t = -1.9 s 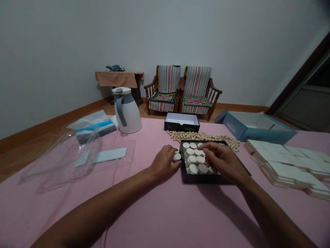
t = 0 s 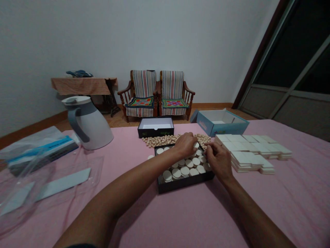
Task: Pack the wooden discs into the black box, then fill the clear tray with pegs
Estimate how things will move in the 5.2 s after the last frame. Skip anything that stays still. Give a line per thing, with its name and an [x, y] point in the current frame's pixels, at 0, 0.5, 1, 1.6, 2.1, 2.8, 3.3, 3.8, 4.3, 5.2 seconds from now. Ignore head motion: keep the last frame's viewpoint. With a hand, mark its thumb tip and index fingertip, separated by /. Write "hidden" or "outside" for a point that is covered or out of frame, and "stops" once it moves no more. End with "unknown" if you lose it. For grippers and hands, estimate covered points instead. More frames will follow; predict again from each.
wooden disc: hidden hidden [150, 168] [161, 150] [176, 150] hidden hidden hidden hidden hidden
wooden disc: hidden hidden hidden hidden hidden [153, 165] [155, 154] [181, 156] hidden hidden
left hand: [196, 148]/[196, 145] [167, 141]/[170, 139] [152, 172]/[153, 165] [163, 155]/[163, 149] [175, 147]/[175, 142] [152, 169]/[154, 166] [157, 159]/[157, 152] [183, 161]/[184, 156] [170, 151]/[172, 147] [153, 159]/[153, 153]
right hand: [209, 146]/[204, 145] [210, 146]/[206, 144] [208, 148]/[205, 145] [210, 151]/[208, 146] [212, 153]/[208, 148] [211, 155]/[206, 151] stops

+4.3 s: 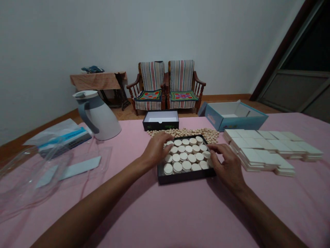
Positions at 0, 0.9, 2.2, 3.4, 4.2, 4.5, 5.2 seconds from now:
wooden disc: hidden [154, 148] [155, 149] [189, 146] hidden hidden hidden
wooden disc: hidden [154, 159] [154, 159] [154, 159] [154, 159] [154, 158] [171, 144]
left hand: [171, 145]/[174, 141] [154, 152]/[155, 146] [154, 153]/[157, 148] [193, 151]/[190, 144] [155, 148]/[156, 148] [153, 161]/[155, 157] [169, 148]/[170, 143]
right hand: [214, 151]/[208, 148] [214, 151]/[209, 147] [212, 152]/[208, 148] [217, 151]/[211, 147] [215, 152]/[210, 148] [214, 152]/[210, 148] [220, 150]/[214, 145]

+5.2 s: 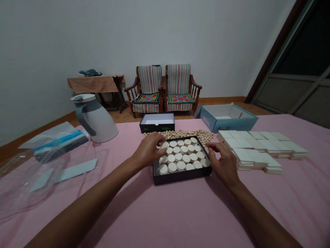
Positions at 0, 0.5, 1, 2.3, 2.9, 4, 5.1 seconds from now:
wooden disc: [165, 145] [199, 147] hidden hidden hidden hidden hidden
wooden disc: hidden hidden hidden [146, 160] [164, 158] stops
wooden disc: hidden hidden hidden [150, 153] hidden [156, 146] hidden
left hand: [164, 149]/[165, 144] [200, 150]/[199, 144] [189, 142]/[191, 145] [145, 163]/[146, 159] [165, 161]/[165, 155] [155, 150]/[157, 142] [149, 157]/[153, 153]

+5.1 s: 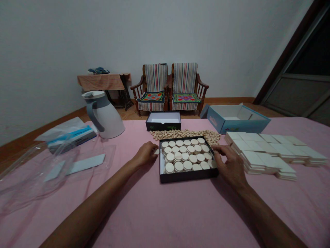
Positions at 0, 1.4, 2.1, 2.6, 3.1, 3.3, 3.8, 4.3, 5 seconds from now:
black box base: [188, 159] [188, 159] [184, 161] [179, 162] stops
black box lid with green print: [163, 121] [163, 121] [163, 121] [163, 121] [164, 121] [164, 121] [166, 118] [162, 106] [185, 114]
left hand: [155, 154]/[159, 151] [180, 150]/[180, 141] [157, 157]/[163, 147] [153, 125]/[151, 125] unknown
right hand: [217, 153]/[213, 148] [218, 151]/[213, 147] [210, 155]/[207, 153] [214, 149]/[209, 153] [211, 150]/[208, 155] [211, 152]/[207, 154] [211, 152]/[207, 155] [211, 140]/[206, 137] [203, 127]/[201, 123]

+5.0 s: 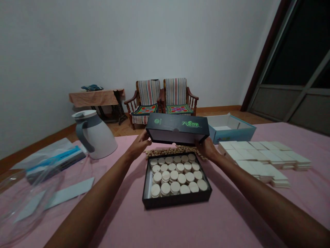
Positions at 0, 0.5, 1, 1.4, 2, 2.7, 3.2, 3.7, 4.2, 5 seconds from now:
black box lid with green print: [177, 129] [176, 155] [177, 158] [174, 165] [176, 164] [176, 168] [179, 169] [178, 170] [178, 167] [179, 174]
left hand: [152, 141]/[157, 130] [147, 133]/[157, 136] [152, 142]/[154, 133] [150, 150]/[148, 139] [150, 178]/[141, 155] [153, 179]/[144, 159] [155, 184]/[146, 158] [156, 187]/[147, 160] unknown
right hand: [196, 140]/[194, 135] [203, 147]/[193, 141] [208, 139]/[196, 135] [201, 144]/[198, 134] [208, 188]/[211, 159] [209, 181]/[208, 157] [210, 188]/[215, 158] [206, 180]/[213, 152] [206, 174]/[204, 150] [204, 186]/[200, 163]

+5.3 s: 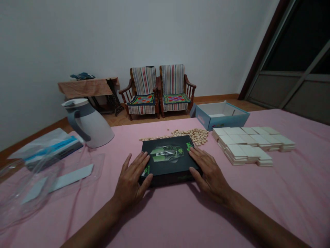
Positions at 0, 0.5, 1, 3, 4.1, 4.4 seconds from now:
black box lid with green print: [170, 158] [171, 162] [169, 162] [174, 121] stops
pile of small wooden pegs: [188, 134] [188, 134] [188, 134] [188, 134] [191, 133] [195, 138]
left hand: [149, 175]/[151, 157] [144, 169]/[141, 155] [151, 161]/[156, 162] [164, 122]/[164, 123] [183, 139]/[181, 138] [181, 144]/[180, 143]
right hand: [192, 170]/[188, 152] [199, 160]/[195, 149] [190, 163]/[187, 162] [185, 119]/[184, 122] [190, 138]/[189, 136] [187, 141]/[185, 138]

